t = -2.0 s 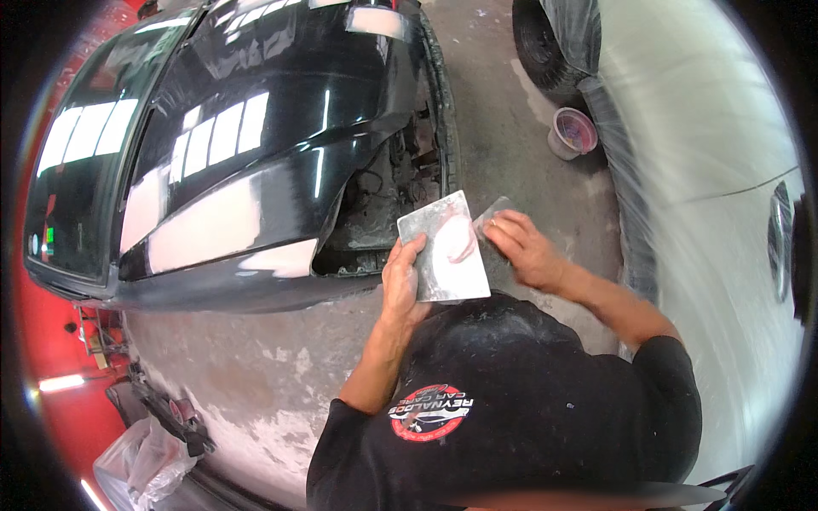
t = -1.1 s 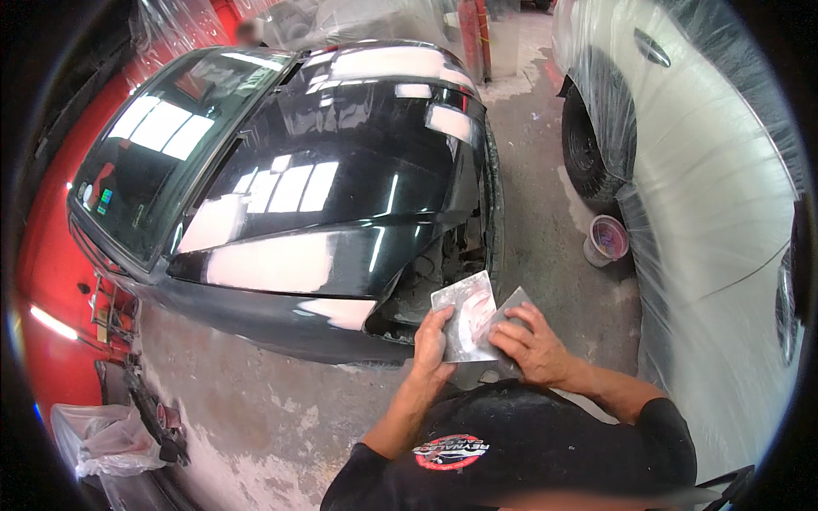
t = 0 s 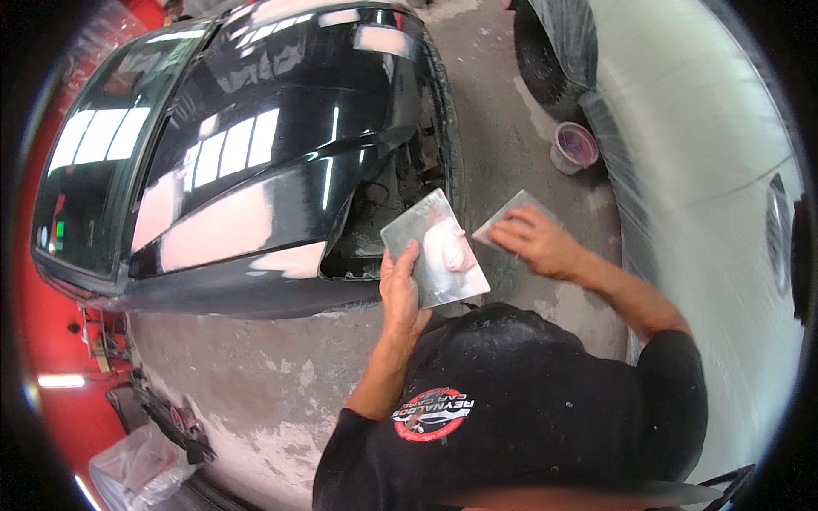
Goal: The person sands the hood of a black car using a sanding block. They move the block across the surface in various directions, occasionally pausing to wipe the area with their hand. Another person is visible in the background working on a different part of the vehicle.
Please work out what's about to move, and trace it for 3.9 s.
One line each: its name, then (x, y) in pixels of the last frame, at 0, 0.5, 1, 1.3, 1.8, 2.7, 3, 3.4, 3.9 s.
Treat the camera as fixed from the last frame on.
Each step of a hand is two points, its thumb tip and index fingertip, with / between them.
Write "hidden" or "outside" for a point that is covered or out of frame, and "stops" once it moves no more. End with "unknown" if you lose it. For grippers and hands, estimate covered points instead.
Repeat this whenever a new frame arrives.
metal mixing plate with a blob of pink filler: (435, 250) (443, 254) (437, 253) (423, 227) (447, 248) (412, 252) (414, 234) (394, 230) (439, 254)
metal filler spreader: (515, 224) (489, 256) (514, 212) (473, 255) (489, 266) (492, 195) (458, 258) (487, 273) (511, 237)
left hand: (411, 242)/(411, 229) (420, 245)/(424, 229) (421, 244)/(422, 225) (412, 241)/(407, 204) (421, 235)/(425, 218) (385, 251)/(394, 231) (404, 251)/(412, 230) (374, 238)/(369, 219) (412, 253)/(413, 235)
right hand: (511, 255)/(483, 233) (522, 272)/(476, 258) (533, 240)/(507, 209) (485, 290)/(453, 260) (504, 305)/(492, 296) (520, 217)/(491, 193) (476, 281)/(436, 259) (518, 304)/(470, 291) (522, 258)/(496, 248)

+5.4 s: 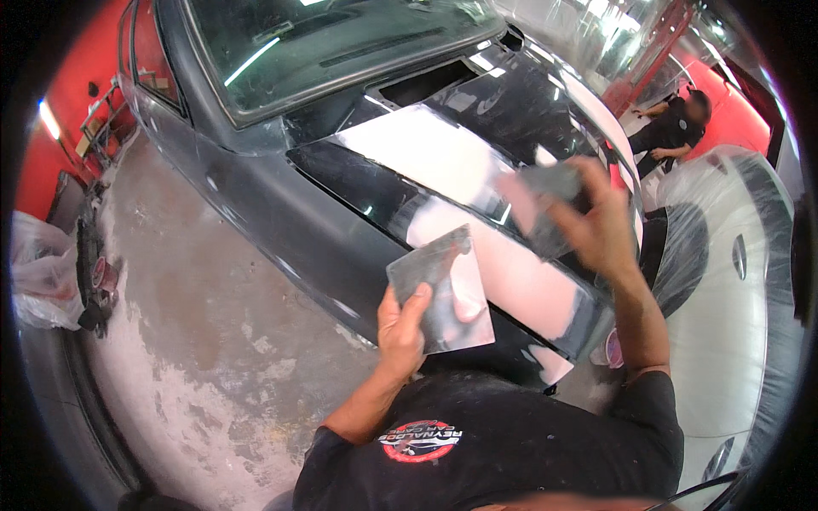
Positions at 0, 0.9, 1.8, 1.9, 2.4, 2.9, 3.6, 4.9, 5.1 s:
metal mixing plate with a blob of pink filler: (442, 290) (362, 275) (367, 283) (368, 283) (371, 280) (372, 281) (373, 283) (366, 287) (372, 268)
metal filler spreader: (543, 207) (423, 155) (458, 136) (445, 140) (408, 147) (404, 151) (414, 150) (447, 126) (476, 118)
left hand: (421, 288)/(423, 261) (332, 275)/(340, 253) (340, 283)/(344, 258) (341, 282)/(345, 258) (342, 278)/(350, 257) (343, 279)/(351, 257) (349, 281)/(348, 254) (335, 285)/(341, 264) (340, 271)/(346, 251)
right hand: (550, 202)/(560, 169) (410, 147)/(407, 125) (444, 127)/(448, 109) (432, 129)/(432, 113) (396, 139)/(394, 122) (395, 141)/(395, 121) (407, 134)/(406, 117) (440, 114)/(448, 87) (468, 105)/(472, 79)

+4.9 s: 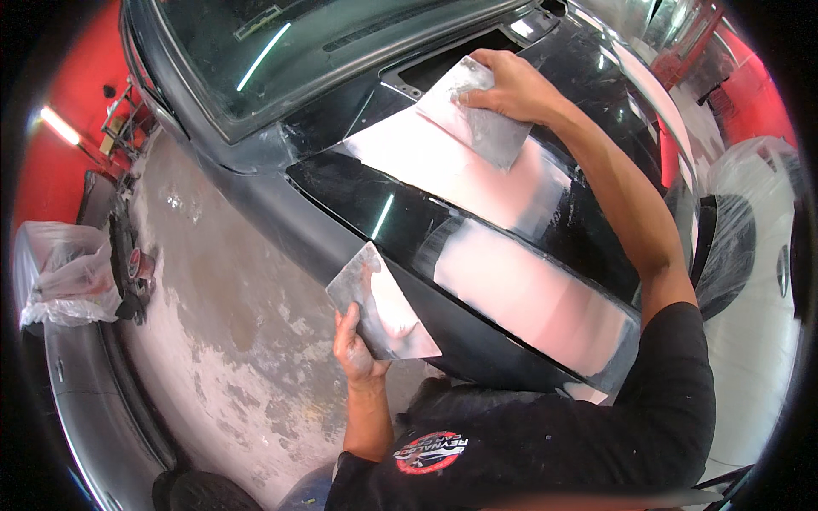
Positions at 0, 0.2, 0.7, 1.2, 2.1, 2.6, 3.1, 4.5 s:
metal mixing plate with a blob of pink filler: (381, 305) (384, 289) (430, 294) (382, 286) (375, 288) (376, 290) stops
metal filler spreader: (474, 111) (506, 106) (486, 266) (529, 137) (473, 169) (500, 144) (448, 140) (465, 127)
left hand: (346, 305)/(353, 279) (347, 295)/(355, 269) (405, 288)/(405, 257) (343, 299)/(345, 269) (344, 298)/(342, 265) (344, 298)/(340, 264) (346, 300)/(348, 274) (349, 302)/(346, 273)
right hand: (464, 97)/(472, 62) (493, 92)/(499, 53) (482, 255)/(478, 201) (518, 126)/(520, 97) (459, 163)/(463, 117) (486, 135)/(492, 96) (441, 127)/(440, 104) (452, 117)/(458, 80)

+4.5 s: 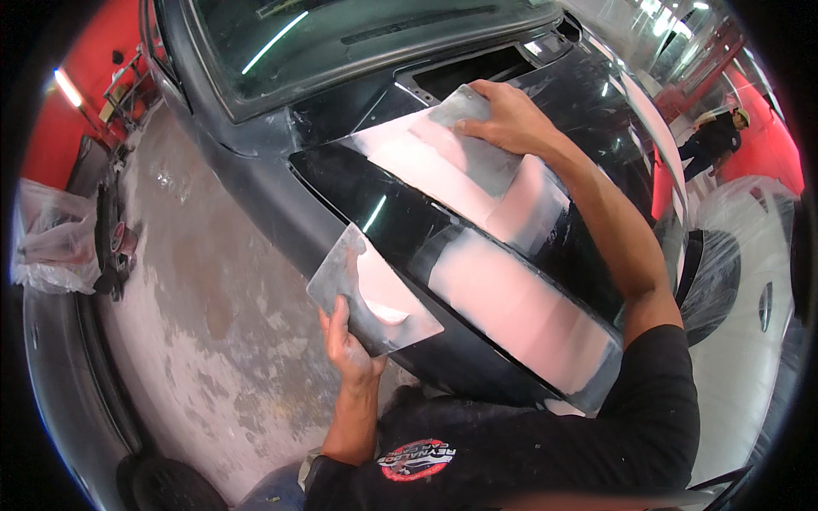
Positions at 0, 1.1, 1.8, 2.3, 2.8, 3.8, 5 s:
metal mixing plate with a blob of pink filler: (372, 291) (372, 292) (367, 292) (549, 381) (486, 371) (440, 361) (410, 348)
metal filler spreader: (472, 138) (435, 154) (547, 89) (617, 355) (610, 260) (571, 198) (502, 338)
left hand: (337, 301)/(336, 270) (336, 303)/(337, 276) (332, 296)/(341, 268) (522, 368)/(539, 341) (454, 378)/(463, 345) (404, 372)/(414, 345) (401, 365)/(383, 336)
right hand: (461, 126)/(471, 91) (423, 142)/(430, 108) (544, 76)/(537, 62) (636, 335)/(662, 262) (622, 275)/(623, 261) (592, 211)/(562, 193) (529, 354)/(484, 380)

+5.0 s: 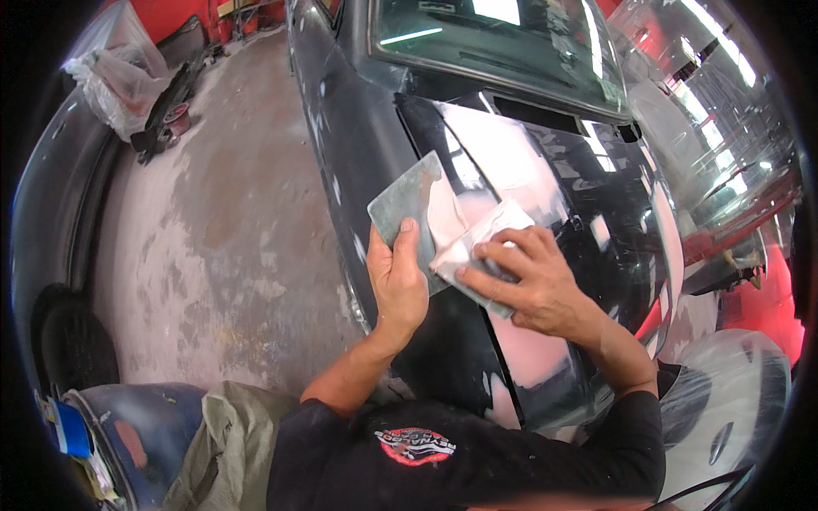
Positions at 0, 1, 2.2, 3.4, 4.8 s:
metal mixing plate with a blob of pink filler: (419, 220) (390, 260) (406, 270) (404, 277) (417, 281)
metal filler spreader: (487, 255) (464, 113) (504, 168) (463, 119) (527, 134)
left hand: (407, 227)/(406, 203) (366, 264)/(367, 247) (383, 272)/(380, 251) (381, 279)/(378, 262) (393, 282)/(394, 262)
right hand: (501, 294)/(462, 277) (495, 133)/(461, 114) (528, 184)/(489, 164) (493, 137)/(454, 115) (544, 158)/(514, 130)

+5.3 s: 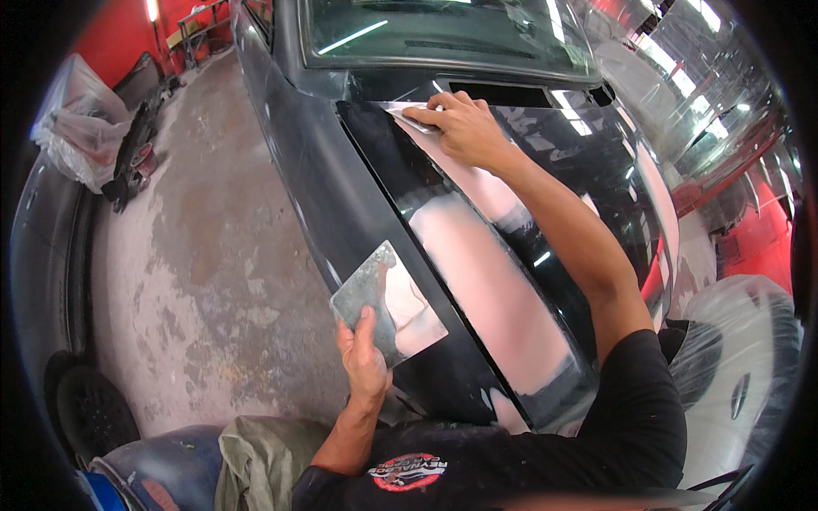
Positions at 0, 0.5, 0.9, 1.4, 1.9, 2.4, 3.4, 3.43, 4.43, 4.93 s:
metal mixing plate with a blob of pink filler: (387, 304) (390, 307) (395, 310) (407, 294) (377, 295) (373, 298) (302, 92) (303, 90) (298, 77) (307, 72)
metal filler spreader: (417, 115) (463, 168) (509, 215) (559, 219) (586, 237) (603, 248) (433, 225) (436, 224) (442, 225) (439, 215)
left hand: (363, 311)/(362, 289) (364, 314)/(360, 291) (367, 319)/(362, 294) (377, 292)/(382, 269) (334, 294)/(347, 274) (336, 290)/(347, 268) (294, 69)/(319, 72) (293, 69)/(320, 71) (298, 63)/(324, 48) (304, 58)/(335, 54)
right hand: (455, 130)/(408, 112) (502, 184)/(452, 168) (547, 229)/(496, 218) (564, 260)/(548, 233) (563, 275)/(569, 236) (594, 282)/(598, 243) (408, 272)/(423, 213) (409, 271)/(424, 212) (415, 268)/(431, 214) (423, 259)/(434, 209)

